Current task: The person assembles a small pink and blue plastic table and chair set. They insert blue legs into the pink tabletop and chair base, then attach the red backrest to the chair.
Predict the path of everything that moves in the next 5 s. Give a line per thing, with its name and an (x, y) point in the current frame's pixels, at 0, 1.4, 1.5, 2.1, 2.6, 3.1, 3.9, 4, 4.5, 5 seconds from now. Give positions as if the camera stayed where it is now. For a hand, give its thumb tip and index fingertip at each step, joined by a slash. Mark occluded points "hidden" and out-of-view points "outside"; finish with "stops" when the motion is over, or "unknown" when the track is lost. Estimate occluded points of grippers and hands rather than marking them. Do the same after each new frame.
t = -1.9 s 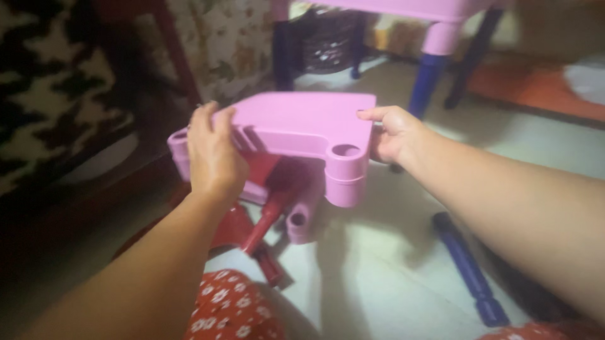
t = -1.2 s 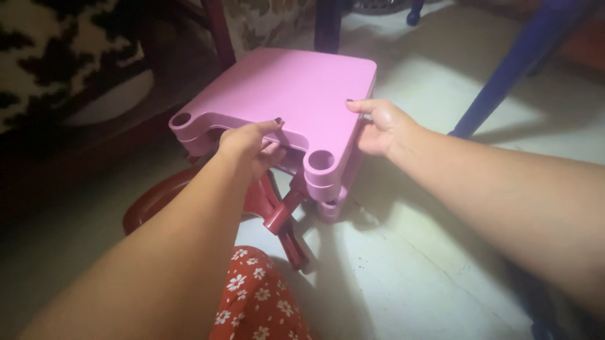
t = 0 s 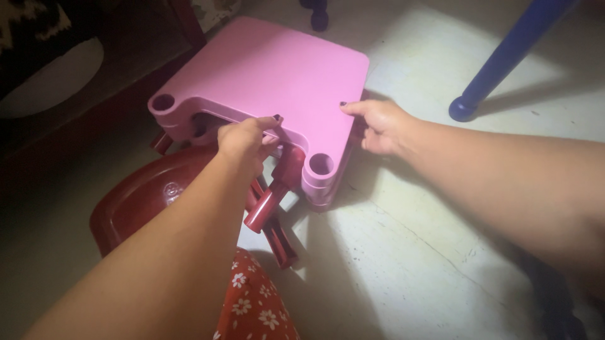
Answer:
pink plastic chair seat: (269, 85) outside stops
pink table with blue legs: (510, 52) (510, 52) (510, 52) outside outside outside hidden hidden hidden hidden
left hand: (275, 117)/(270, 120) (265, 97)/(209, 101) (295, 71)/(236, 57) outside outside outside outside outside outside outside
right hand: (343, 105)/(337, 106) (428, 78)/(414, 107) (467, 75)/(453, 98) outside outside outside outside outside outside outside

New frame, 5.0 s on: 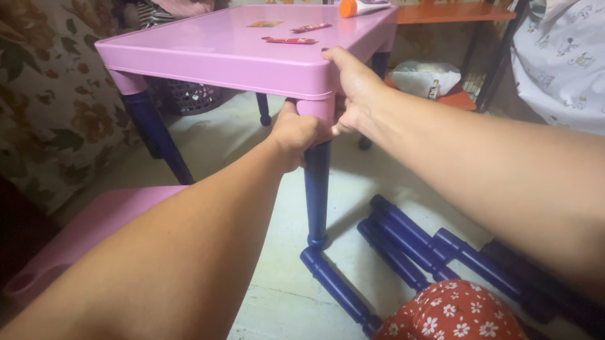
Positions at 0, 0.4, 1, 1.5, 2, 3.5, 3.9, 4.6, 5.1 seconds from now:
red coffee sachet: (289, 41) (289, 41) (289, 41) (303, 39) (294, 38) (262, 253) (270, 318) hidden hidden
red coffee sachet: (311, 27) (311, 27) (311, 27) (304, 22) hidden outside stops
left hand: (326, 127)/(313, 101) (312, 130)/(302, 107) (246, 46)/(233, 38) (302, 44)/(301, 37) (283, 38)/(294, 34) (263, 220)/(274, 227) (275, 289)/(276, 299) (383, 70)/(379, 70) (365, 23)/(345, 30)
right hand: (326, 51)/(317, 77) (315, 56)/(308, 77) (317, 27)/(341, 27) (313, 20)/(296, 19) (306, 34)/(294, 30) (266, 229)/(262, 229) (295, 270)/(296, 272) (379, 104)/(386, 107) outside

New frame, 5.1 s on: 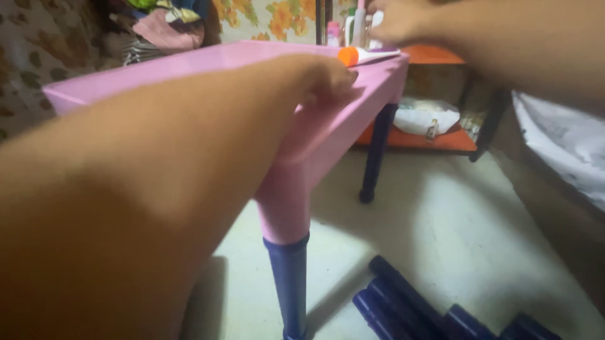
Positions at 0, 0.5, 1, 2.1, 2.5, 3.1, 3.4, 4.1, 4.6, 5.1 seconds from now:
white lotion bottle with orange cap: (367, 57) (356, 61) (373, 58) outside outside outside outside outside outside outside
left hand: (360, 86)/(336, 90) (312, 101)/(267, 153) (322, 108)/(294, 138) outside outside outside outside outside outside (277, 317)/(245, 294)
right hand: (374, 40)/(372, 24) (368, 51)/(372, 48) (362, 47)/(371, 53) (236, 339)/(235, 310) outside outside outside outside outside (324, 337)/outside

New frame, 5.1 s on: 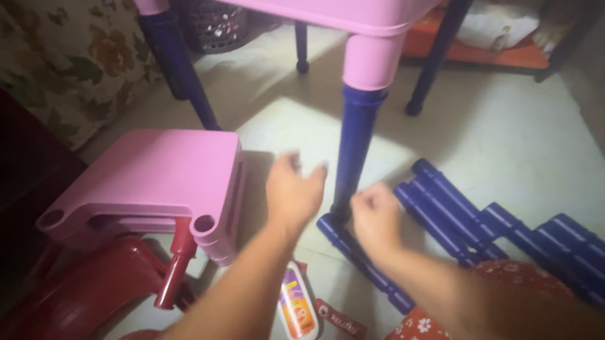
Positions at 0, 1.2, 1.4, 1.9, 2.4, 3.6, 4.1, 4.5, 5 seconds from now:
pink table with blue legs: (331, 11) outside outside outside outside outside outside outside outside
left hand: (323, 168)/(293, 153) (392, 77)/(351, 52) (391, 68)/(353, 41) (394, 33)/(367, 18) outside outside outside unknown
right hand: (356, 200)/(360, 203) (331, 117)/(329, 96) (329, 113)/(330, 89) (337, 100)/(331, 69) (324, 60)/(326, 47) (339, 15)/(351, 0) outside outside outside

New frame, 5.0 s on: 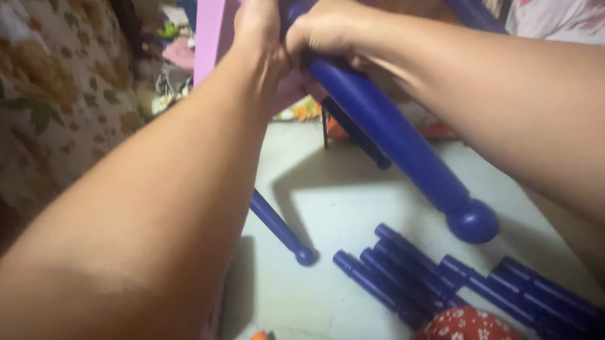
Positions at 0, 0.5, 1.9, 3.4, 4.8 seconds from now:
pink table with blue legs: (246, 61) (258, 48) (250, 139) (236, 159) (233, 157)
left hand: outside outside (236, 15)/(250, 21) (231, 42)/(245, 52) (260, 109)/(253, 58)
right hand: (287, 54)/(295, 56) (291, 53)/(298, 48) (268, 71)/(257, 65) (295, 90)/(275, 53) (306, 98)/(292, 68)

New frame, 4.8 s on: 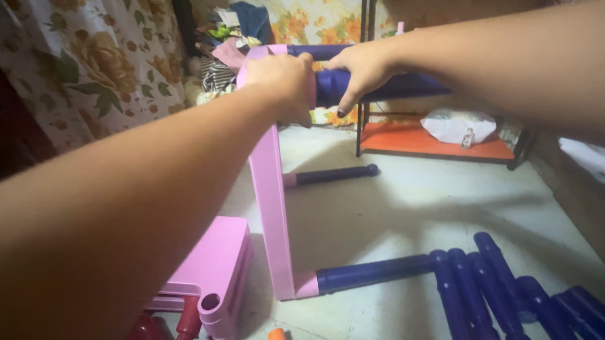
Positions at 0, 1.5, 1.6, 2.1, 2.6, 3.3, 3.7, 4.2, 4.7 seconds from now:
pink table with blue legs: (269, 165) (250, 181) (251, 180) (253, 180) (258, 179) (261, 173) (262, 169) (260, 167) (257, 178)
left hand: (300, 123)/(300, 75) (259, 119)/(260, 89) (257, 118)/(259, 99) (261, 113)/(264, 81) (266, 116)/(267, 83) (249, 115)/(259, 86) (253, 116)/(257, 89) (246, 109)/(250, 74) (262, 238)/(206, 212)
right hand: (345, 115)/(334, 86) (288, 119)/(288, 104) (288, 120)/(289, 99) (288, 122)/(293, 105) (284, 123)/(294, 89) (318, 127)/(319, 111) (331, 126)/(324, 114) (318, 114)/(306, 77) (329, 278)/(327, 262)

